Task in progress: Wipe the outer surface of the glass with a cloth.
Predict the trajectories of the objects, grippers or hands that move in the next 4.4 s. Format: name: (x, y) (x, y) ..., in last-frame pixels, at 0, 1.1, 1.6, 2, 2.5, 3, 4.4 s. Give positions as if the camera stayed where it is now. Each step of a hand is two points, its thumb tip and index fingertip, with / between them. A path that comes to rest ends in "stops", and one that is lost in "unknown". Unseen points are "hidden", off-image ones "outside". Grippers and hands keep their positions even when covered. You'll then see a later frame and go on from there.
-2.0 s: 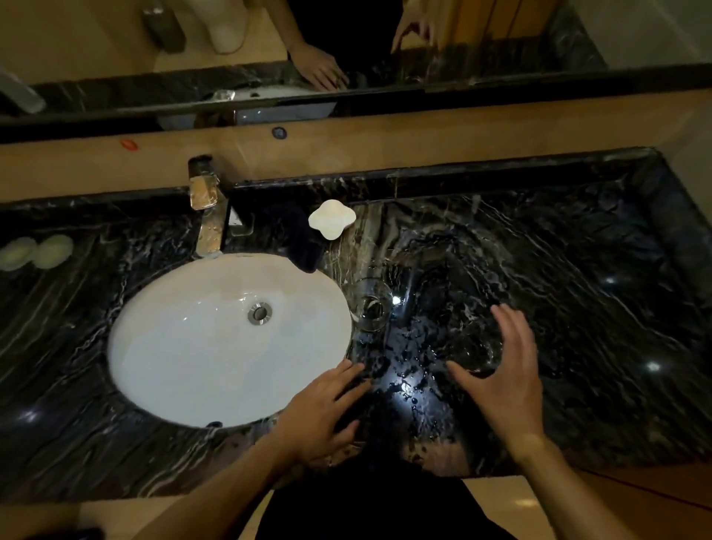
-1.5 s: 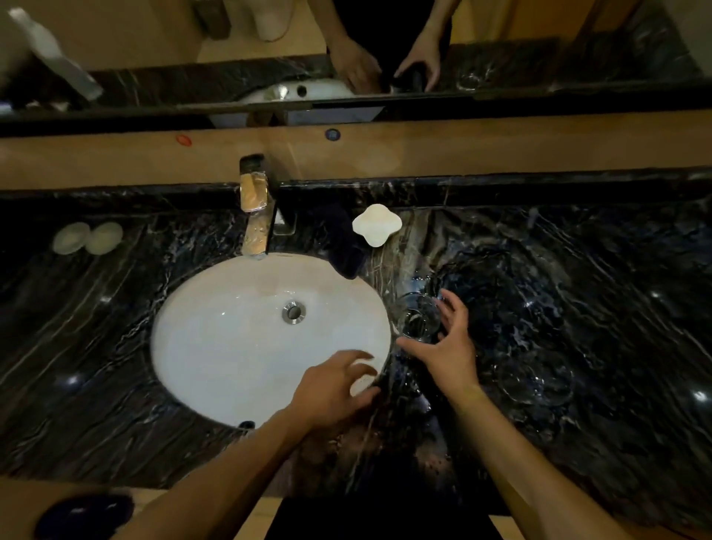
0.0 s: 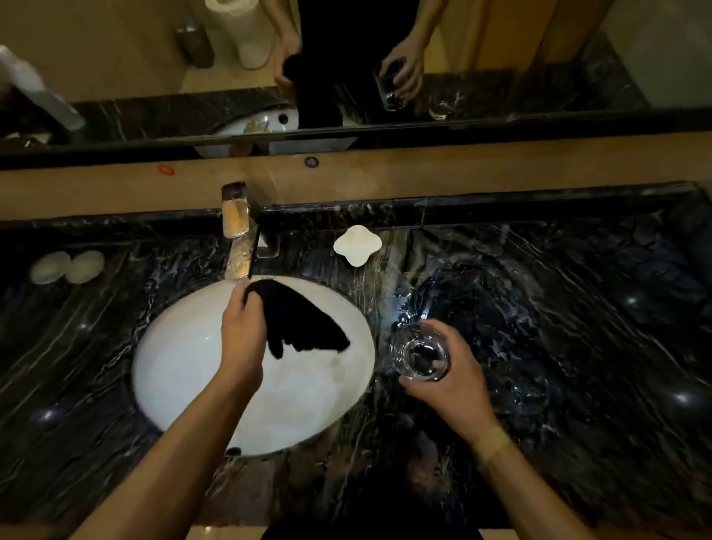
clear drinking glass: (421, 352) (422, 402) (428, 371) (437, 380) (430, 355) (434, 384) (418, 361)
dark cloth: (291, 317) (398, 379) (416, 372) (422, 386) (417, 354) (415, 381) (413, 364)
left hand: (258, 295)/(272, 288) (404, 451)/(424, 428) (447, 404)/(447, 372) (403, 416)/(442, 403) (444, 381)/(453, 356) (402, 404)/(433, 394) (443, 398)/(439, 370)
right hand: (399, 380)/(415, 322) (409, 450)/(380, 362) (446, 356)/(433, 342) (438, 338)/(429, 376) (460, 340)/(438, 318) (427, 342)/(419, 382) (445, 330)/(422, 333)

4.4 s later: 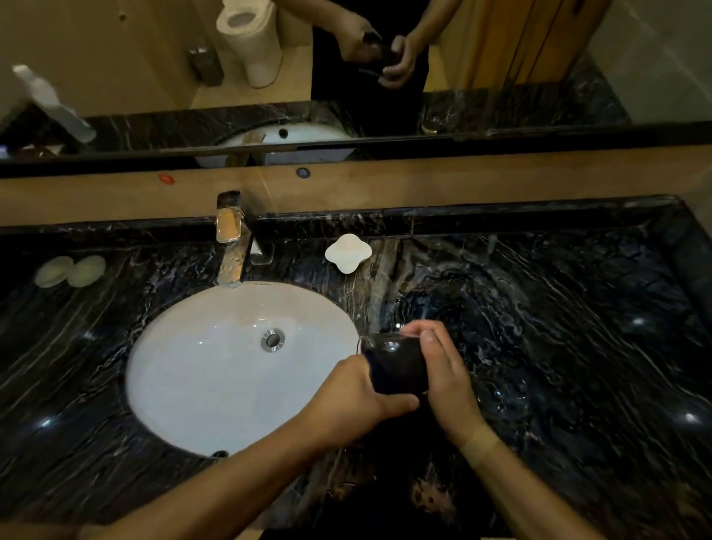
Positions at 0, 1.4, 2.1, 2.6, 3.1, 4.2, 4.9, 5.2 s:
clear drinking glass: (395, 363) (400, 353) (401, 372) (399, 373) (394, 370) (403, 394) stops
dark cloth: (392, 366) (391, 350) (397, 382) (400, 381) (389, 370) (395, 394) (400, 398) (396, 400)
left hand: (417, 398)/(416, 372) (416, 382)/(420, 358) (402, 398)/(397, 382) (404, 403)/(393, 385) (407, 402)/(407, 378) (381, 421)/(403, 413) (395, 420)/(406, 407) (396, 419)/(395, 399)
right hand: (421, 333)/(400, 336) (421, 334)/(407, 314) (413, 331)/(391, 348) (410, 340)/(394, 365) (415, 345)/(395, 340) (397, 358)/(392, 400) (405, 355)/(391, 395) (412, 361)/(398, 361)

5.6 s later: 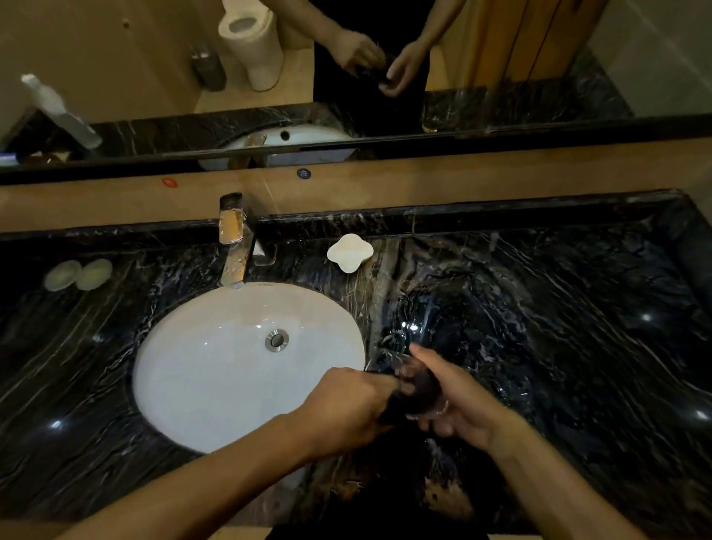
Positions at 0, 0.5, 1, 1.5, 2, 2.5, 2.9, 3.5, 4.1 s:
clear drinking glass: (408, 386) (394, 376) (434, 387) (419, 340) (414, 357) (405, 335) (403, 333) (396, 349) (404, 329)
dark cloth: (405, 395) (395, 385) (376, 363) (387, 356) (376, 333) (390, 336) (381, 345) (366, 324) (399, 345)
left hand: (404, 420)/(405, 398) (403, 409)/(391, 396) (363, 366)/(391, 365) (432, 387)/(408, 346) (387, 338)/(388, 329) (400, 350)/(401, 309) (401, 338)/(395, 343) (351, 301)/(383, 320) (407, 353)/(402, 313)
right hand: (406, 344)/(393, 378) (386, 409)/(383, 330) (445, 437)/(405, 367) (407, 326)/(407, 325) (403, 331)/(390, 332) (420, 318)/(393, 323) (414, 313)/(388, 333) (405, 317)/(373, 322) (425, 291)/(394, 309)

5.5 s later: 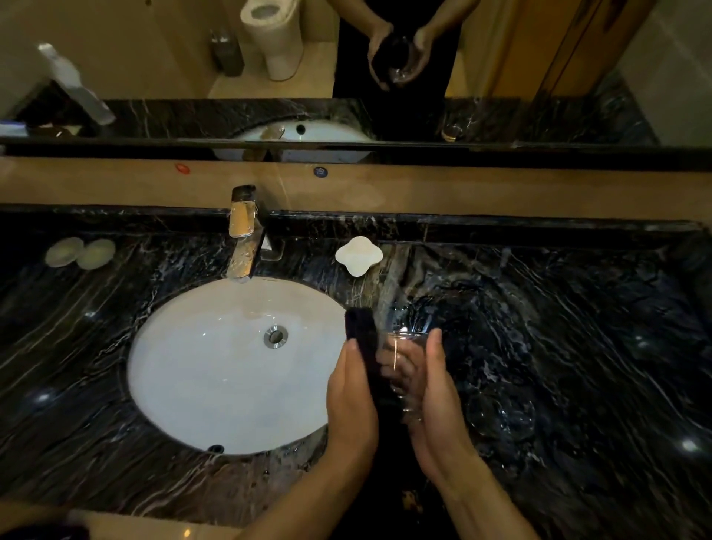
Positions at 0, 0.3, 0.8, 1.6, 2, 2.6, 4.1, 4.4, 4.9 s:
dark cloth: (365, 351) (366, 339) (370, 362) (386, 369) (370, 350) (365, 357) (375, 355) (375, 334) (369, 351)
left hand: (361, 331)/(385, 352) (348, 321)/(374, 346) (365, 359)/(382, 349) (378, 373)/(378, 337) (357, 328)/(377, 347) (357, 340)/(379, 344) (372, 342)/(403, 352) (371, 328)/(389, 351) (367, 345)/(400, 356)
right hand: (432, 333)/(377, 342) (404, 339)/(391, 326) (431, 330)/(383, 336) (429, 322)/(385, 337) (408, 335)/(392, 333) (426, 333)/(378, 345) (426, 328)/(380, 346) (390, 348)/(396, 338) (383, 367)/(385, 335)

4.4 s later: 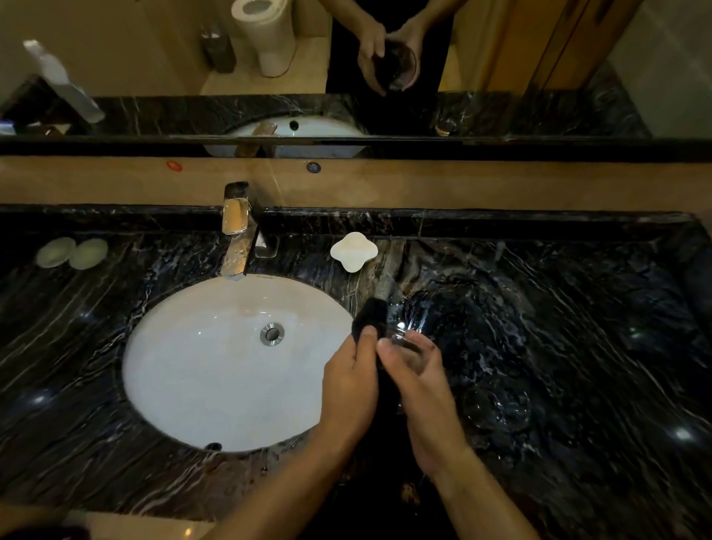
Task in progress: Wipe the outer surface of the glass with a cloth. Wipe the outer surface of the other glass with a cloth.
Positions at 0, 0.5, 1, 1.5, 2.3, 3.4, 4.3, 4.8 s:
clear drinking glass: (400, 365) (393, 372) (407, 344) (396, 367) (443, 321) (513, 325) stops
clear drinking glass: (496, 400) (496, 400) (496, 400) (496, 400) (496, 400) (496, 400) (492, 401) (468, 419)
dark cloth: (370, 328) (365, 346) (360, 349) (381, 435) (376, 416) (405, 458) (408, 426) (451, 416)
left hand: (366, 322)/(385, 345) (363, 340)/(396, 350) (363, 349)/(381, 340) (380, 385)/(413, 380) (373, 388)/(398, 410) (365, 520)/(395, 465) (401, 433)/(409, 408) (450, 438)/(457, 404)
right hand: (385, 342)/(392, 332) (378, 361)/(380, 329) (386, 346)/(407, 307) (363, 401)/(388, 331) (410, 342)/(439, 293) (480, 338)/(514, 303) (461, 418)/(498, 377) (445, 428)/(451, 375)

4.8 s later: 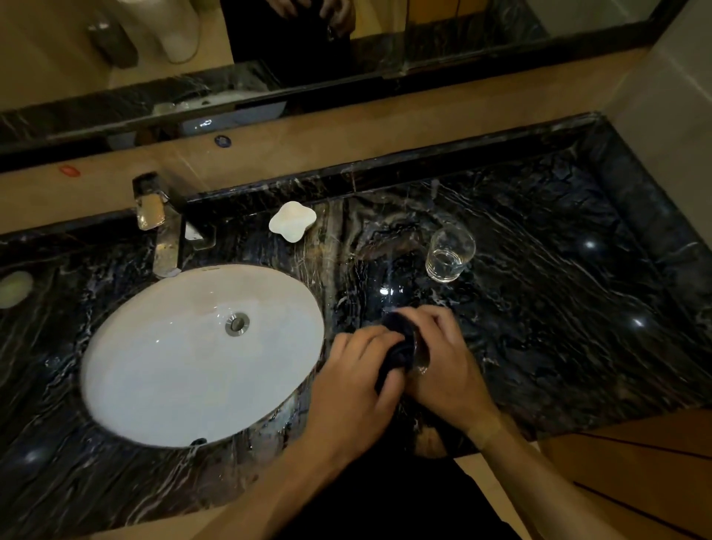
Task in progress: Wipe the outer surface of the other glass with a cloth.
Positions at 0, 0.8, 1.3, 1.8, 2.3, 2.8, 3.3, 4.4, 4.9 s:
clear drinking glass: (416, 347) (371, 324) (379, 333) (369, 320) (369, 316) (375, 340) (367, 326) (365, 321) (377, 339)
dark cloth: (396, 347) (359, 338) (378, 342) (374, 332) (353, 336) (379, 343) (372, 333) (350, 337) (378, 343)
left hand: (398, 367)/(401, 335) (385, 356)/(385, 322) (363, 366)/(394, 346) (387, 354)/(400, 318) (380, 345)/(386, 316) (365, 372)/(398, 347) (390, 373)/(393, 316) (372, 352)/(377, 319) (364, 372)/(389, 347)
right hand: (394, 361)/(395, 312) (396, 293)/(376, 293) (368, 285)/(354, 334) (387, 280)/(371, 287) (392, 292)/(371, 276) (376, 288)/(361, 331) (391, 276)/(367, 295) (377, 286)/(355, 283) (366, 293)/(359, 333)

